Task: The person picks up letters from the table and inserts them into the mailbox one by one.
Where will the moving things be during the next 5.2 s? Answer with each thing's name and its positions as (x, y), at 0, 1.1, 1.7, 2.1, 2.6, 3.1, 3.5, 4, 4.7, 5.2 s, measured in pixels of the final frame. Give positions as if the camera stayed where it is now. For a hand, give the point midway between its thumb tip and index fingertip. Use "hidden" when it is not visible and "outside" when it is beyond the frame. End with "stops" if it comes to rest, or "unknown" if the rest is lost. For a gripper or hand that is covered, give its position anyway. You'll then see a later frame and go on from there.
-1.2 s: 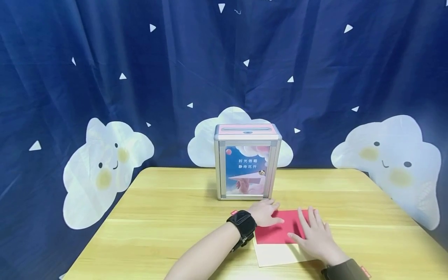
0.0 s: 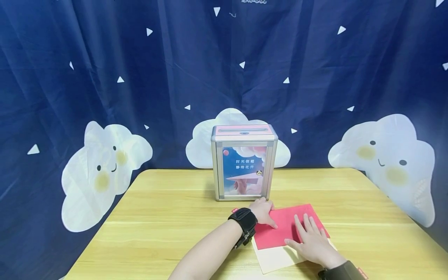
red envelope: (288, 226) (284, 202) (278, 199) (275, 197) (268, 188) (259, 167) (247, 149) (247, 127) (246, 103) (246, 101)
left hand: (275, 222) (269, 196) (265, 197) (260, 199) (250, 187) (242, 174) (232, 158) (231, 136) (227, 110) (228, 109)
right hand: (290, 231) (300, 207) (291, 200) (285, 201) (279, 194) (273, 172) (264, 152) (264, 131) (263, 107) (263, 105)

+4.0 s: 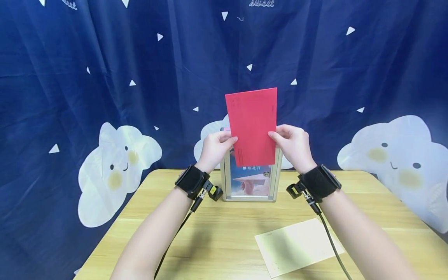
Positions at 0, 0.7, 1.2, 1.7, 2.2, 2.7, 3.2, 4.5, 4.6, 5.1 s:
red envelope: (253, 128) (252, 105) (252, 103) (252, 107) (253, 111) (254, 115) (253, 117) (250, 123) stops
left hand: (237, 137) (233, 112) (234, 110) (235, 112) (235, 115) (238, 120) (237, 125) (236, 112) (236, 113) (236, 119)
right hand: (270, 132) (269, 108) (269, 107) (268, 110) (268, 114) (275, 98) (275, 98) (266, 112) (266, 113) (266, 119)

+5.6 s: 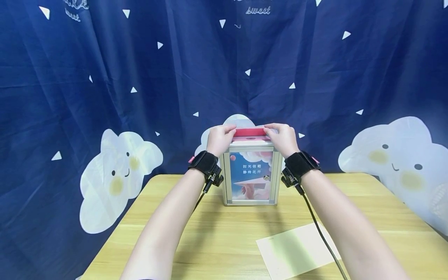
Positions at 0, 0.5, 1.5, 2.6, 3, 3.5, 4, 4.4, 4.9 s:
pale yellow envelope: (299, 251) (299, 251) (299, 251) (299, 251) (299, 251) (297, 249) (297, 250) (299, 245) (298, 219)
left hand: (236, 127) (237, 132) (242, 140) (286, 213) (290, 231) (290, 242) (290, 244) (292, 237) (288, 215)
right hand: (265, 127) (266, 129) (288, 143) (313, 213) (312, 231) (311, 241) (309, 242) (311, 239) (315, 219)

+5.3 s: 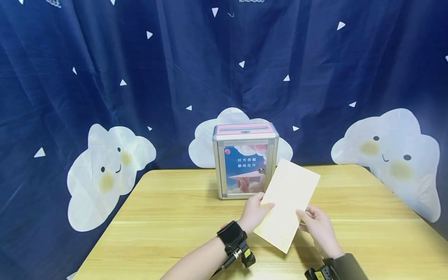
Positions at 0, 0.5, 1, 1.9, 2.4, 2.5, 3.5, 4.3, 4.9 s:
pale yellow envelope: (288, 205) (273, 189) (259, 152) (244, 106) (242, 98) (243, 99) (243, 104) (245, 112) (245, 114)
left hand: (274, 204) (256, 188) (242, 160) (227, 116) (225, 108) (226, 108) (228, 115) (230, 124) (228, 97)
right hand: (297, 212) (286, 189) (275, 157) (261, 111) (258, 101) (258, 102) (259, 108) (262, 90) (259, 96)

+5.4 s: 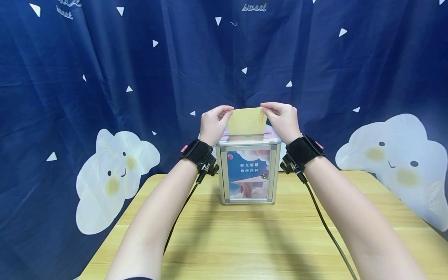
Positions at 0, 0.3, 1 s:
pale yellow envelope: (247, 122) (247, 125) (246, 132)
left hand: (233, 109) (234, 116) (232, 128)
right hand: (262, 107) (261, 114) (259, 127)

